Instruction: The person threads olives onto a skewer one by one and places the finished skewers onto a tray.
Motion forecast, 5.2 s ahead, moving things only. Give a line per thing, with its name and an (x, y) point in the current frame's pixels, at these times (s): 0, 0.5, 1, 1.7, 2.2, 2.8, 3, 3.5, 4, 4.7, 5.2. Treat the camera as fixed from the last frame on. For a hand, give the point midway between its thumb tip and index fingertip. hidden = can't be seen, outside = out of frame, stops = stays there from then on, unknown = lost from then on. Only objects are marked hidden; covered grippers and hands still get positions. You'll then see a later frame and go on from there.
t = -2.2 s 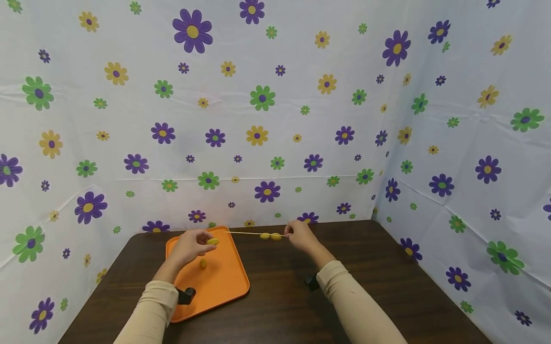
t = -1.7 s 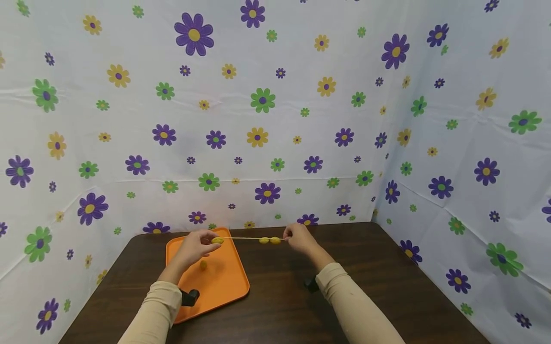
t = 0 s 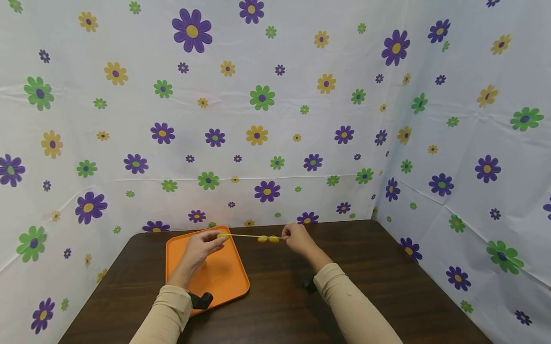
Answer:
green olive: (222, 236) (225, 240) (228, 240) (233, 239) (236, 240) (238, 242) (239, 242) (241, 243) (243, 245) (244, 240) (255, 237)
left hand: (223, 237) (226, 241) (229, 243) (234, 243) (237, 244) (237, 245) (239, 245) (241, 245) (244, 246) (240, 243) (204, 254)

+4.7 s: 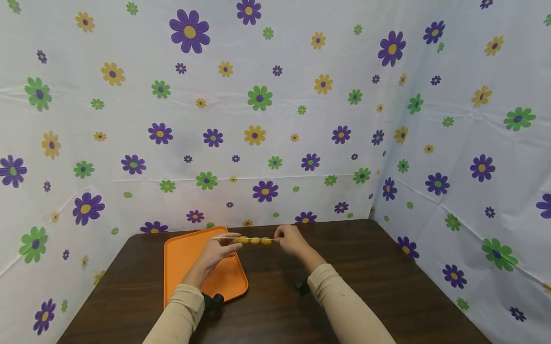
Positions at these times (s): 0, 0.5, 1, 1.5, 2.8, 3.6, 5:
green olive: (243, 240) (254, 236) (253, 238) (253, 241) (253, 243) (250, 243) (248, 242)
green olive: hidden (201, 263) (202, 262) (203, 256) (221, 241) (225, 240) (231, 240)
left hand: (238, 243) (202, 254) (201, 265) (202, 262) (220, 243) (225, 242) (230, 241)

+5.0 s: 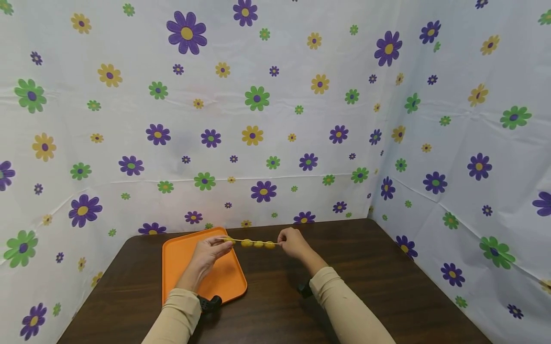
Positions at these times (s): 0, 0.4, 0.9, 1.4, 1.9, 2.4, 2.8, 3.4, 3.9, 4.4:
green olive: (229, 241) (232, 241) (234, 242) (235, 243) (239, 243) stops
green olive: (179, 297) (179, 297) (179, 297) (179, 297) (179, 297) (178, 302) (179, 299) (196, 260) (208, 246) (219, 245)
left hand: (229, 242) (232, 243) (233, 243) (223, 246) (194, 273) (177, 298) (176, 303) (193, 264) (205, 249) (216, 247)

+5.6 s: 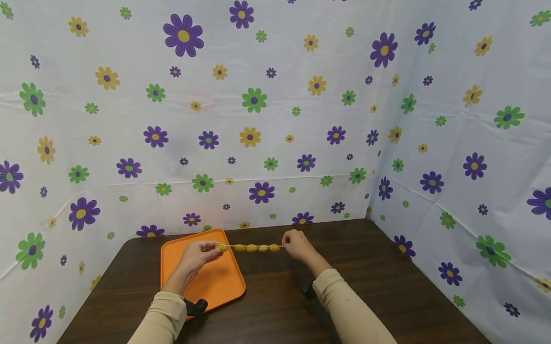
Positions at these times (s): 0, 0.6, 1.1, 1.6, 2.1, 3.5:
wooden skewer with olives: (253, 247) (252, 248) (251, 248) (251, 249) (249, 247) (235, 242)
green olive: (251, 247) (251, 248) (250, 248) (250, 249) (248, 247) (233, 242)
green olive: (239, 247) (239, 248) (238, 248) (238, 249) (237, 246) (222, 242)
green olive: (222, 247) (224, 248) (226, 248) (227, 249) (225, 246) (212, 242)
left hand: (219, 250) (220, 251) (222, 250) (223, 251) (222, 249) (190, 246)
right hand: (284, 248) (283, 248) (283, 248) (283, 249) (282, 248) (266, 245)

